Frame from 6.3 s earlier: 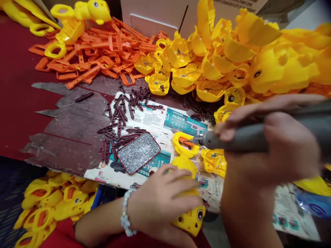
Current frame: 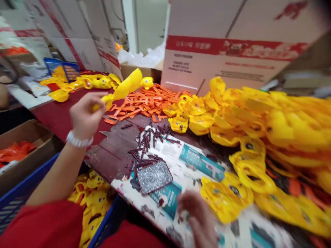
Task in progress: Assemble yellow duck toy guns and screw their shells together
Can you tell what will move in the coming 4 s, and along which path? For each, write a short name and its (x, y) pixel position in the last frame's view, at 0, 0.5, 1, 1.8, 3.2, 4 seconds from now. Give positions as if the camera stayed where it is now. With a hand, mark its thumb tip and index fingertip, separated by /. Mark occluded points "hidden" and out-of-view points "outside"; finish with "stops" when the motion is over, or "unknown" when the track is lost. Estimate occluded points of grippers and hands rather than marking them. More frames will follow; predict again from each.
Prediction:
yellow duck half shell: (123, 88) (194, 217) (187, 204) (190, 207) stops
yellow duck half shell with wires and speaker: (226, 198) (226, 198) (236, 179) stops
maroon plastic bar: (173, 141) (173, 141) (173, 141) (173, 141) (173, 139) (201, 189)
left hand: (115, 106)/(120, 106) outside outside/(203, 229) (204, 244)/(204, 226) outside/(204, 228) (206, 245)/(207, 226)
right hand: (189, 211)/(186, 191) (223, 218)/(207, 198) (222, 193)/(220, 186) (160, 151)/(155, 153) (181, 144)/(178, 143) (207, 192)/(204, 193)

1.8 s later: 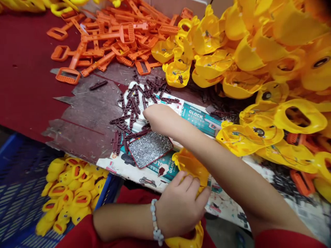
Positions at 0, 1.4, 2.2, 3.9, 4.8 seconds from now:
yellow duck half shell: (192, 172) (194, 170) (193, 171) (218, 212) (205, 193)
orange lever with handle: hidden hidden hidden (157, 163) (211, 184)
maroon plastic bar: hidden (193, 152) (193, 152) (223, 174) hidden
maroon plastic bar: (170, 100) (169, 99) (209, 156) (207, 151) (207, 151)
left hand: (209, 203)/(208, 188) (207, 207)/(208, 188) (211, 203)/(211, 187) (128, 199)/(138, 195) (193, 157)/(208, 139)
right hand: (153, 118)/(146, 120) (180, 105)/(176, 103) (219, 160)/(215, 161) (217, 245)/(214, 215) (212, 201)/(212, 175)

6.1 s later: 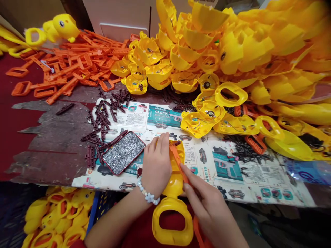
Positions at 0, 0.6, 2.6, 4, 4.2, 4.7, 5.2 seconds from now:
yellow duck half shell: (174, 183) (174, 180) (170, 182) (166, 178) (162, 175) (154, 162) (158, 178)
orange lever with handle: (184, 176) (179, 180) (174, 182) (175, 178) (174, 173) (195, 188) (174, 180)
maroon plastic bar: (175, 143) (175, 143) (172, 149) (164, 151) (164, 150) (161, 152) (161, 170)
left hand: (164, 151)/(169, 134) (172, 150)/(171, 141) (169, 155)/(166, 153) (157, 162)/(160, 151) (157, 165)/(160, 151) (157, 169)/(159, 154) (156, 170)/(156, 171)

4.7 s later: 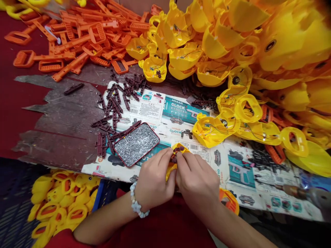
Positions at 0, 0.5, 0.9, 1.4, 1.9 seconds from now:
yellow duck half shell: (177, 162) (183, 179) (184, 183) stops
orange lever with handle: (220, 195) (193, 181) (195, 187) (198, 191) (232, 200)
maroon plastic bar: hidden (172, 181) (171, 186) (173, 190) (172, 189)
maroon plastic bar: (178, 149) (177, 168) (178, 174) (180, 177) (180, 178)
left hand: (173, 167)/(175, 151) (172, 167)/(172, 169) (171, 174)/(175, 173) (173, 179)/(168, 178) (167, 175)/(167, 173)
right hand: (180, 160)/(176, 156) (178, 173)/(183, 153) (181, 176)/(182, 162) (183, 177)/(182, 165) (188, 181)/(182, 165)

